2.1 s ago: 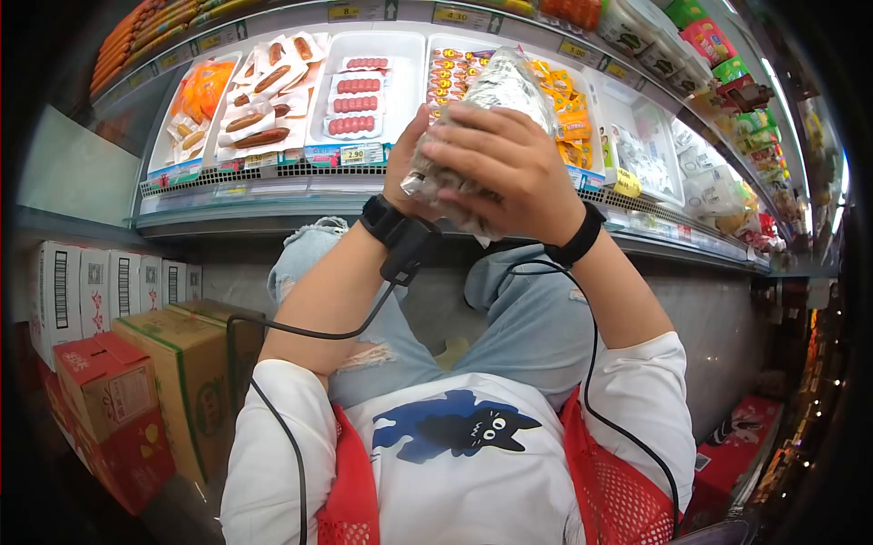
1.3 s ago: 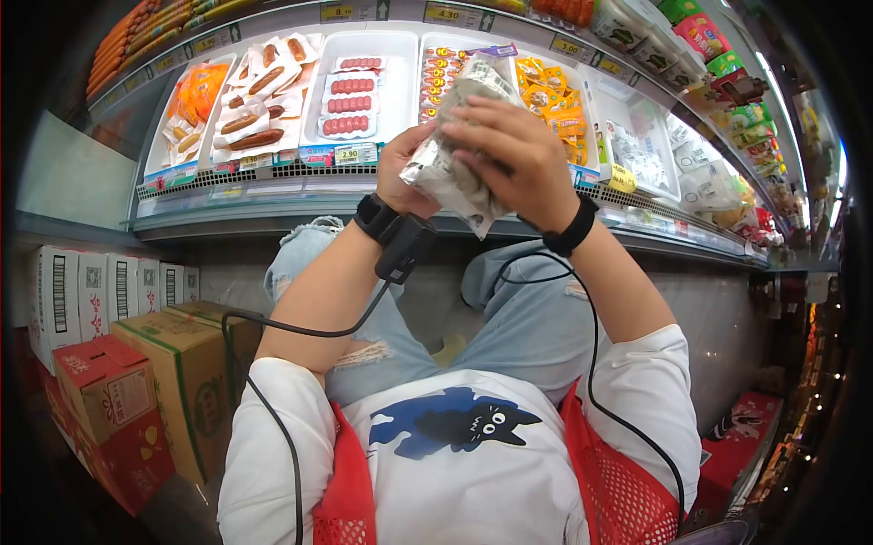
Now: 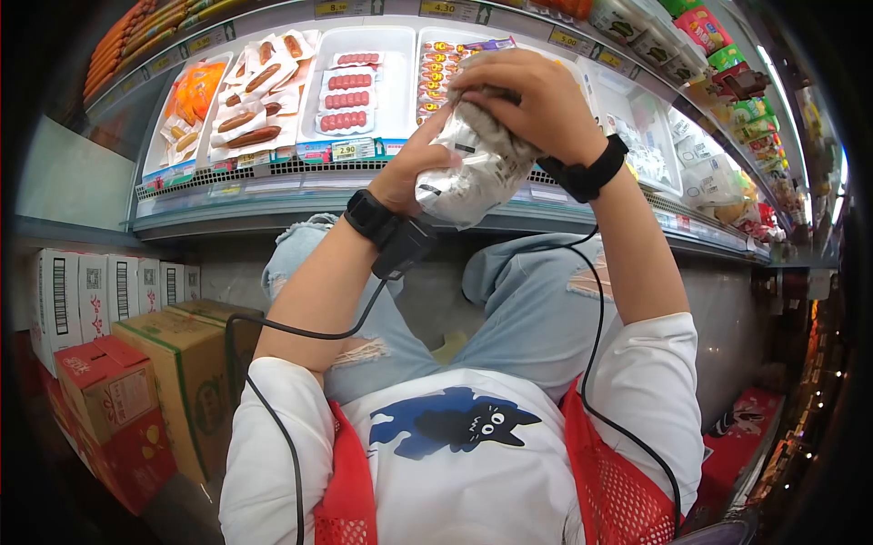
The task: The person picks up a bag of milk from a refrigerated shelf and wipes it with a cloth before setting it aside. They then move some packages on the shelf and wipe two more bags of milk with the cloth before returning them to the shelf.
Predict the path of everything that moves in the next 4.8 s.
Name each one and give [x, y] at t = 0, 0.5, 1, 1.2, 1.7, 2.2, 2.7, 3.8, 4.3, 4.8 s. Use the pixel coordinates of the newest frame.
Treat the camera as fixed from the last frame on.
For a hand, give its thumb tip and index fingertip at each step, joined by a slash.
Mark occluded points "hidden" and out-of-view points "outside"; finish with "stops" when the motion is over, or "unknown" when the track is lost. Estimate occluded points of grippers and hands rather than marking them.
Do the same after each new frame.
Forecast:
grey-beige cleaning cloth: [494, 120] [517, 102] [458, 184] [470, 159] [516, 113] [462, 157] [469, 144] [545, 178] [545, 162] [493, 182]
white milk bag pack with black cow spots: [471, 161] [479, 155] [464, 111] [457, 145] [474, 147] [451, 116] [440, 112] [467, 138] [542, 81] [427, 140]
left hand: [459, 159]/[478, 103] [451, 134]/[481, 100] [380, 90]/[462, 95] [412, 95]/[467, 102] [439, 137]/[466, 102] [398, 119]/[444, 104] [384, 116]/[438, 98] [400, 136]/[460, 99] [410, 106]/[436, 122] [378, 100]/[450, 94]
right hand: [477, 99]/[465, 81] [505, 79]/[498, 64] [448, 173]/[434, 158] [453, 134]/[445, 118] [505, 87]/[499, 77] [464, 210]/[449, 202] [483, 180]/[467, 170] [536, 105]/[506, 104] [571, 93]/[575, 79] [470, 225]/[465, 163]

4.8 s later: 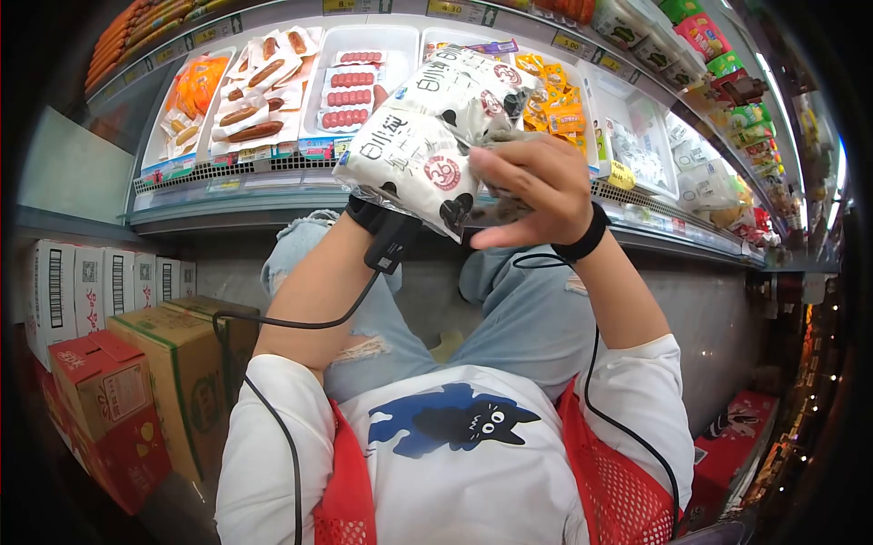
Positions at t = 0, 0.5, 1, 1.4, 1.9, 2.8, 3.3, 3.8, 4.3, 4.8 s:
grey-beige cleaning cloth: [502, 177] [422, 188] [490, 122] [486, 83] [510, 92] [522, 131] [556, 216] [603, 242] [676, 210] [673, 160]
white milk bag pack with black cow spots: [434, 136] [485, 101] [461, 149] [464, 150] [482, 145] [459, 134] [497, 156] [557, 179] [650, 176] [649, 148]
left hand: [387, 96]/[458, 92] [446, 124]/[460, 112] [445, 117]/[482, 121] [438, 103]/[488, 110] [462, 123]/[490, 112] [426, 99]/[467, 101] [476, 117]/[514, 129] [554, 131]/[560, 132] [521, 127]/[515, 126] [525, 128]/[507, 122]
right hand: [478, 219]/[476, 157] [431, 164]/[428, 148] [485, 115]/[491, 88] [487, 108]/[486, 69] [503, 97]/[497, 78] [517, 107]/[514, 108] [555, 150]/[517, 148] [610, 185]/[585, 184] [679, 178]/[674, 191] [664, 133]/[668, 148]

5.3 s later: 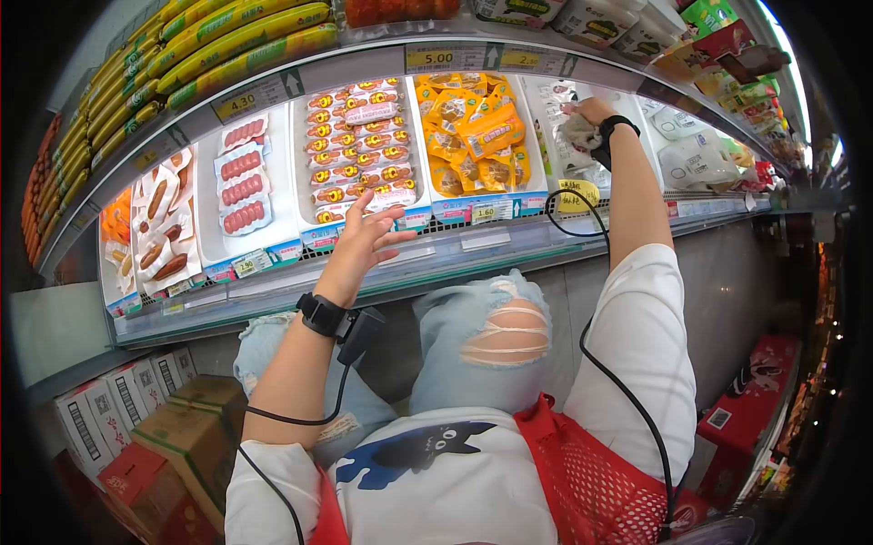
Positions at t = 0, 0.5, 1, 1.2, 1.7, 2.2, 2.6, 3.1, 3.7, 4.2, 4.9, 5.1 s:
grey-beige cleaning cloth: [578, 132] [578, 156] [647, 213] [640, 219] [603, 186] [599, 189] [630, 176] [682, 232] [412, 498] [419, 468] [457, 429] [477, 418]
white milk bag pack with green print: [613, 158] [613, 158] [613, 158] [613, 158] [613, 158] [617, 151] [619, 154] [641, 186] [319, 434] [325, 402] [333, 398] [360, 399]
left hand: [387, 214]/[373, 192] [392, 224]/[375, 198] [398, 234]/[386, 198] [401, 244]/[385, 202] [376, 242]/[365, 202] [379, 244]/[369, 201] [381, 239]/[368, 201] [427, 282]/[456, 271] [261, 390]/[343, 354] [266, 387]/[317, 352] [259, 398]/[311, 355] [277, 396]/[338, 352]
right hand: [561, 112]/[578, 116] [569, 135]/[572, 128] [640, 188]/[637, 189] [631, 193]/[628, 202] [596, 176]/[607, 179] [601, 173]/[610, 169] [641, 156]/[644, 163] [692, 172]/[689, 190] [387, 477]/[397, 473] [379, 452]/[380, 404] [407, 413]/[403, 386] [435, 402]/[434, 370]

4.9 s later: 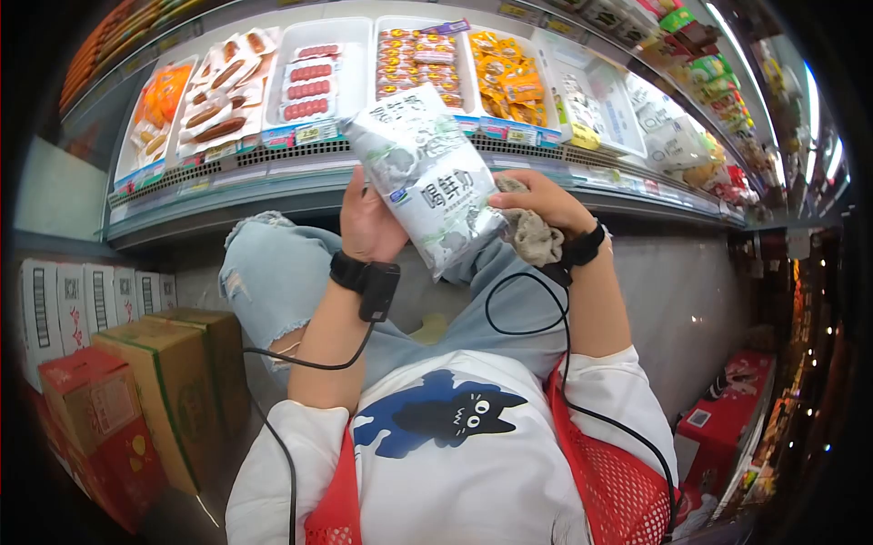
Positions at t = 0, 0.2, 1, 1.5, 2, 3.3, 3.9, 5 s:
grey-beige cleaning cloth: [532, 232] [541, 239] [446, 187] [440, 252] [457, 163] [446, 271] [436, 178] [395, 198]
white milk bag pack with green print: [427, 177] [461, 194] [482, 250] [477, 191] [488, 235] [420, 193] [433, 238] [443, 250]
left hand: [349, 166]/[409, 147] [365, 173]/[425, 161] [388, 183]/[431, 171] [386, 182]/[443, 181] [402, 185]/[465, 183] [348, 183]/[429, 165] [368, 185]/[438, 170] [373, 184]/[427, 163]
right hand: [493, 202]/[479, 198] [512, 205]/[502, 195] [429, 165]/[456, 134] [484, 278]/[461, 267] [480, 159]/[454, 139] [486, 273]/[450, 265] [464, 168]/[425, 151] [428, 188]/[413, 182]

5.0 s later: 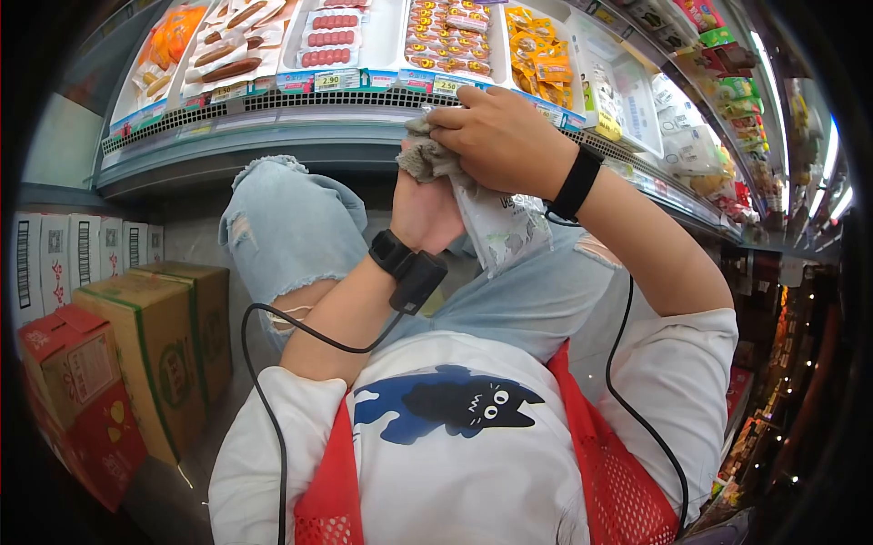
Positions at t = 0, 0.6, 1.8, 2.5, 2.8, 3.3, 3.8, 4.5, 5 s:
grey-beige cleaning cloth: [431, 154] [496, 277] [547, 186] [506, 131] [541, 164] [526, 112] [528, 142] [551, 114] [448, 158]
white milk bag pack with green print: [498, 215] [468, 156] [429, 140] [438, 150] [435, 147] [457, 153] [464, 159] [503, 135] [403, 111]
left hand: [409, 137]/[469, 123] [368, 130]/[451, 119] [332, 122]/[410, 103] [335, 126]/[421, 110] [331, 124]/[417, 109] [346, 126]/[428, 111] [417, 129]/[455, 122] [449, 135]/[459, 139] [392, 117]/[455, 112]
right hand: [469, 149]/[453, 141] [533, 278]/[519, 267] [579, 180]/[558, 163] [523, 141]/[502, 108] [552, 218]/[533, 147] [534, 129]/[532, 100] [499, 164]/[488, 139] [520, 138]/[532, 117] [464, 199]/[456, 148]

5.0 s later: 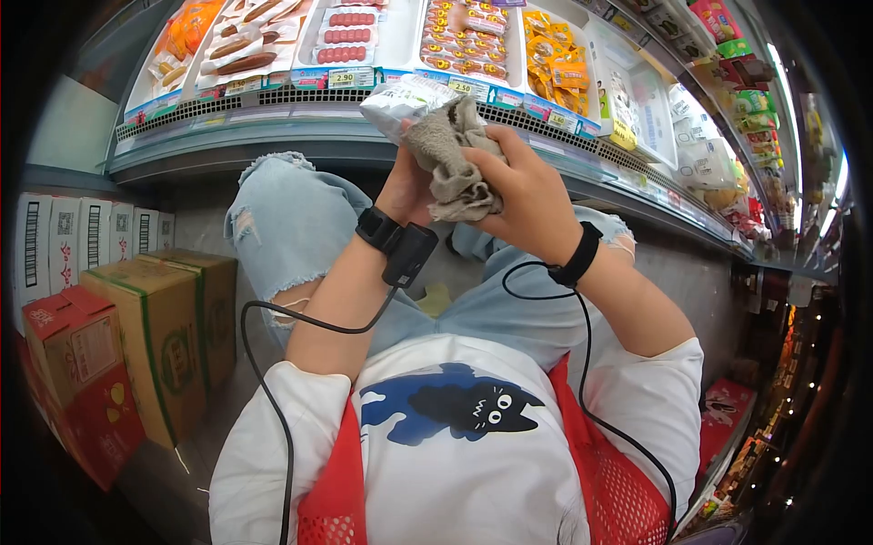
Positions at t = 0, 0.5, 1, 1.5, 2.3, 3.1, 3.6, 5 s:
grey-beige cleaning cloth: [454, 161] [498, 108] [447, 186] [449, 138] [443, 124] [472, 94] [536, 166] [475, 67]
white milk bag pack with green print: [412, 112] [462, 160] [447, 126] [475, 197] [469, 189] [464, 172] [423, 147] [442, 29]
left hand: [399, 117]/[465, 115] [394, 121]/[478, 114] [412, 125]/[479, 139] [438, 141]/[485, 134] [463, 176]/[486, 155] [447, 178]/[480, 150] [367, 151]/[415, 108] [415, 47]/[464, 54]
right hand: [468, 202]/[462, 151] [507, 147]/[501, 111] [494, 218]/[456, 191] [490, 148]/[454, 125] [478, 130]/[451, 108] [482, 94]/[469, 76] [548, 172]/[529, 155] [509, 91]/[489, 64]

